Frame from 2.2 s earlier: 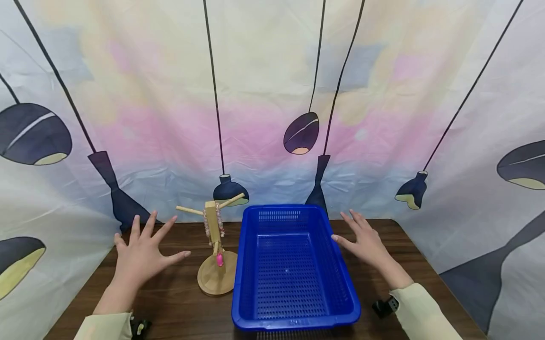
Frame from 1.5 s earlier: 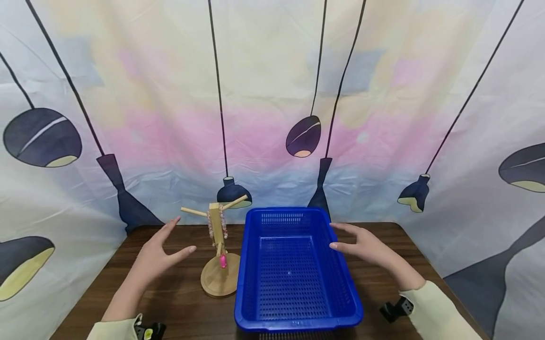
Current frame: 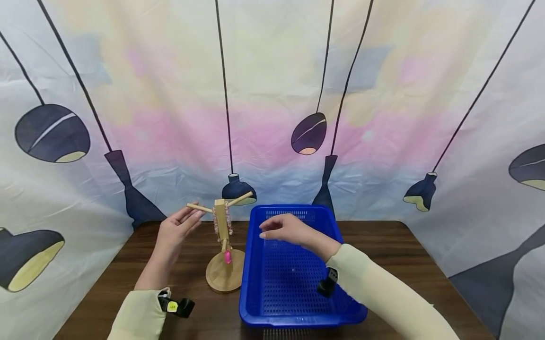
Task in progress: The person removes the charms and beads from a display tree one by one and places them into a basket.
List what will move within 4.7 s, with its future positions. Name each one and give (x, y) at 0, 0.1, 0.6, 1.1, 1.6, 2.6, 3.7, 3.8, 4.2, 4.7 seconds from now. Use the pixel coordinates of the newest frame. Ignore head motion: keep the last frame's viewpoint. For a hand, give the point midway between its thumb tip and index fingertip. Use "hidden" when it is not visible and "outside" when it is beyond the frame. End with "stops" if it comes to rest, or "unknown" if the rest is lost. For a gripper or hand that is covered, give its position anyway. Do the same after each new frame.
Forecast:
right hand: (253, 233) (248, 233) (233, 234) (227, 239) (223, 241) (221, 242) (220, 246) (220, 247) (219, 248) (220, 252)

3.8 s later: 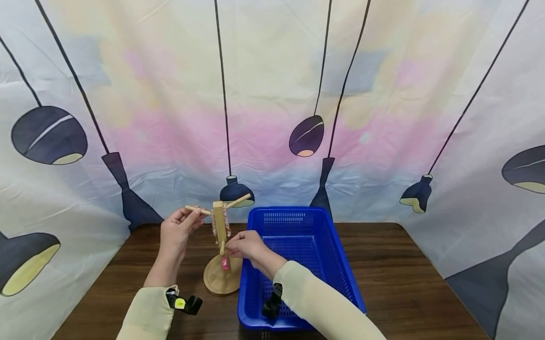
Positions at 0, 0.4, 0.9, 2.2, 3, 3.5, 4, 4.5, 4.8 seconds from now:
pink charm keychain: (225, 261) (224, 263) (224, 267) (249, 254) (264, 267) (264, 276) (266, 275) (267, 271) (267, 267)
right hand: (218, 249) (217, 251) (218, 255) (244, 241) (258, 256) (259, 265) (261, 264) (265, 257) (267, 255)

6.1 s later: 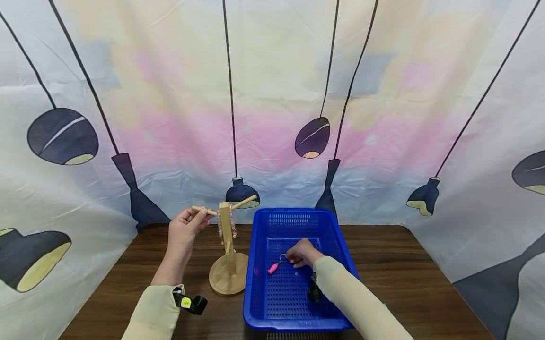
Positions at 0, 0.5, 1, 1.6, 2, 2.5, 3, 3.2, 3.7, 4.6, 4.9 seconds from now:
right hand: (279, 258) (279, 259) (279, 259) (286, 248) (283, 237) (271, 224) (254, 207) (250, 199) (247, 196) (246, 210) (241, 217)

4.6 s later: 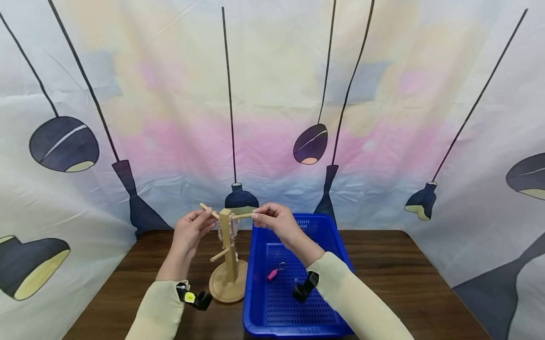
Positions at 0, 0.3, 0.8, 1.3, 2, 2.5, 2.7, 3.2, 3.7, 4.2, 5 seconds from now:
pale pink bead bracelet with pendant: (233, 230) (231, 231) (224, 235) stops
left hand: (204, 210) (206, 209) (212, 208) (213, 207) (185, 230) (195, 241) (199, 243) stops
right hand: (245, 215) (240, 223) (222, 234) (216, 236) (216, 237) (216, 237) (216, 236) (216, 237) (217, 232) (223, 222) (220, 227)

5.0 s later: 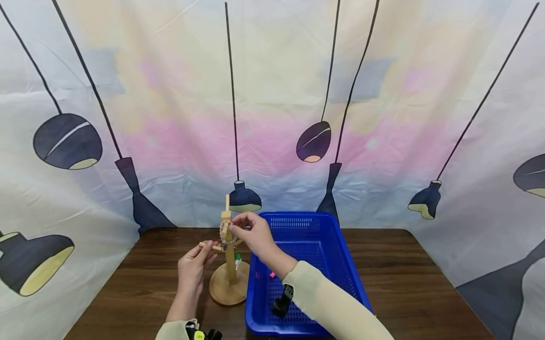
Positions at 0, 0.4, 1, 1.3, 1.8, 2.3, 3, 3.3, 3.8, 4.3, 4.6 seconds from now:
pale pink bead bracelet with pendant: (227, 233) (228, 233) (228, 234) (228, 235) (227, 236) (226, 238) (225, 241) (224, 243) (227, 248) (242, 248) (252, 246)
right hand: (223, 225) (222, 226) (221, 227) (221, 229) (221, 232) (219, 234) (218, 237) (218, 238) (221, 239) (235, 238) (245, 238)

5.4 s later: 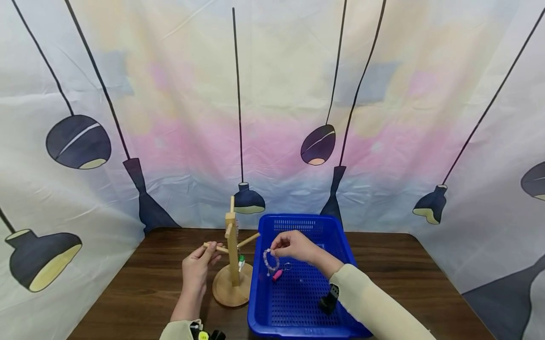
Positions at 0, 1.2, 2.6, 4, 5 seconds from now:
pale pink bead bracelet with pendant: (271, 261) (281, 278) (285, 276) stops
right hand: (265, 254) (276, 272) (281, 269) stops

